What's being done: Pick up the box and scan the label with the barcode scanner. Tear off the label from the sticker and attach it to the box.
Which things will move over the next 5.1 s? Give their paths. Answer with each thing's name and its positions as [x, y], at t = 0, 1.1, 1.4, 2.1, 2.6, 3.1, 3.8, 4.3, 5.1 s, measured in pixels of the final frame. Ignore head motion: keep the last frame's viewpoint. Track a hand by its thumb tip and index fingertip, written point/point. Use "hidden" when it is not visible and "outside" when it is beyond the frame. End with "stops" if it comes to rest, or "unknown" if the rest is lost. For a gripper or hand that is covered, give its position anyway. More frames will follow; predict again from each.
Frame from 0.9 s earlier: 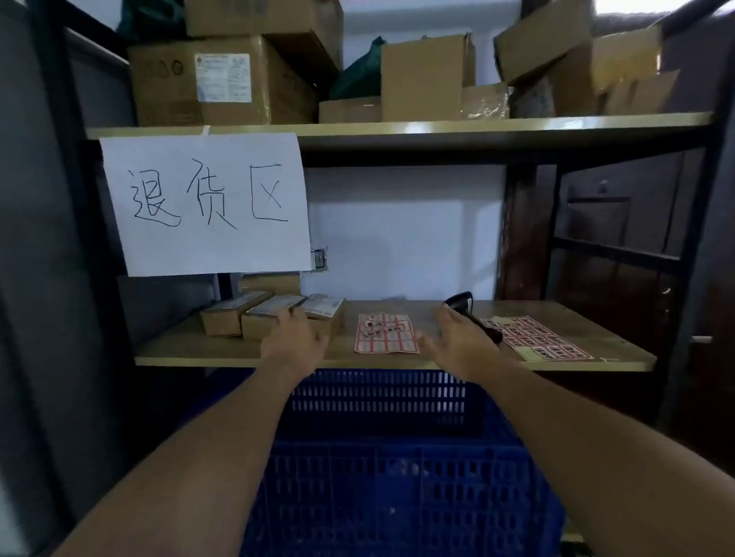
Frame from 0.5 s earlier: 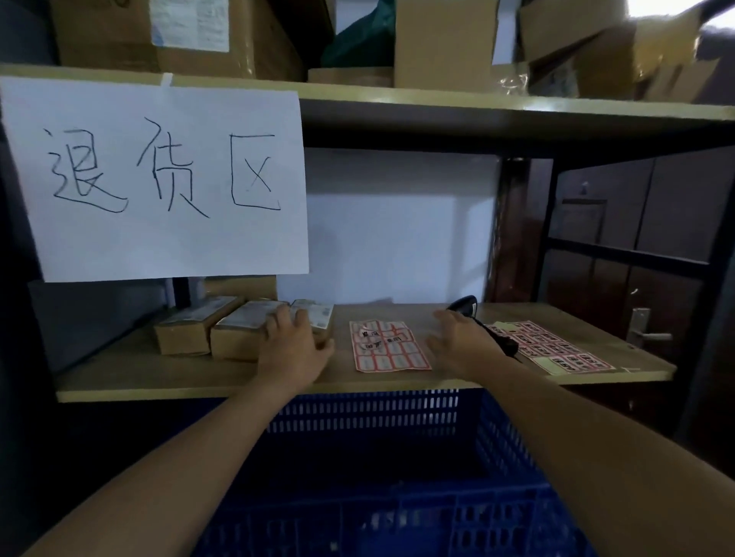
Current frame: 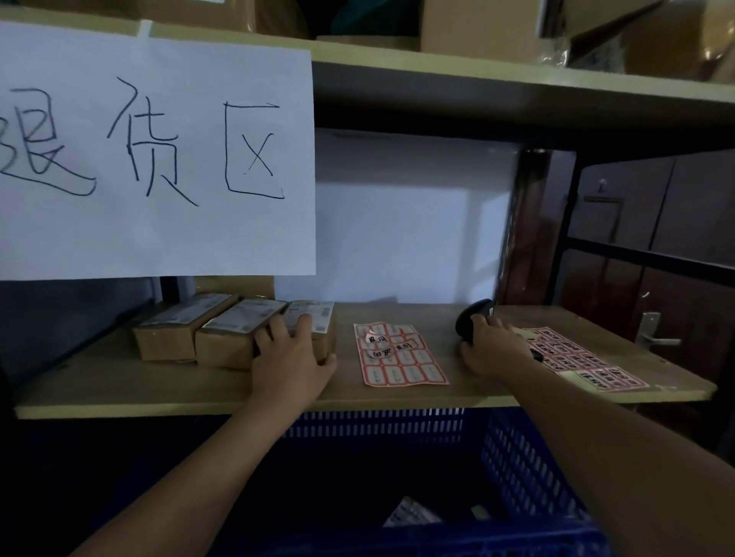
small cardboard box with white shipping label: [308, 326] [365, 258] [356, 266] [360, 268] [357, 269] [344, 277] [342, 291] [340, 288] [330, 295]
black handheld barcode scanner: [488, 331] [474, 272] [466, 271] [459, 278] [455, 282] [478, 300] [505, 331] [519, 342] [519, 342]
left hand: [335, 350]/[307, 313] [365, 315]/[358, 276] [358, 329]/[354, 290] [365, 333]/[361, 293] [364, 333]/[358, 293] [358, 329]/[340, 296] [360, 341]/[341, 306] [358, 336]/[337, 301] [351, 342]/[331, 307]
right hand: [464, 343]/[475, 321] [451, 275]/[459, 288] [439, 264]/[440, 277] [428, 271]/[428, 283] [424, 274]/[426, 288] [461, 306]/[470, 309] [492, 341]/[506, 325] [432, 329]/[425, 313] [391, 342]/[395, 332]

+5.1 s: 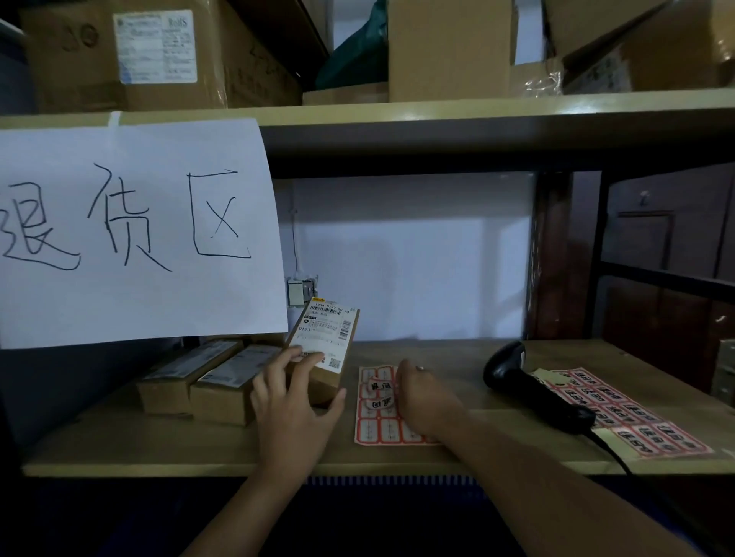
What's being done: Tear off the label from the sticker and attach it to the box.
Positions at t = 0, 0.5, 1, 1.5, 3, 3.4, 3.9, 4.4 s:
small cardboard box with white shipping label: [320, 343] [321, 344] [323, 346] [337, 331] [395, 319] [383, 332] [394, 334] [394, 338]
red-bordered sticker with black characters: hidden hidden hidden [354, 326] [394, 319] [382, 346] [398, 346] [396, 348]
left hand: [342, 395]/[319, 357] [343, 394]/[318, 356] [343, 394]/[320, 356] [354, 391]/[334, 359] [395, 373]/[354, 327] [374, 322]/[365, 308] [391, 332]/[377, 309] [381, 329]/[379, 317]
right hand: [393, 390]/[399, 379] [394, 391]/[403, 374] [410, 370]/[408, 360] [357, 321]/[363, 297] [387, 322]/[399, 313] [383, 329]/[392, 316] [422, 316]/[394, 321] [411, 333]/[399, 326]

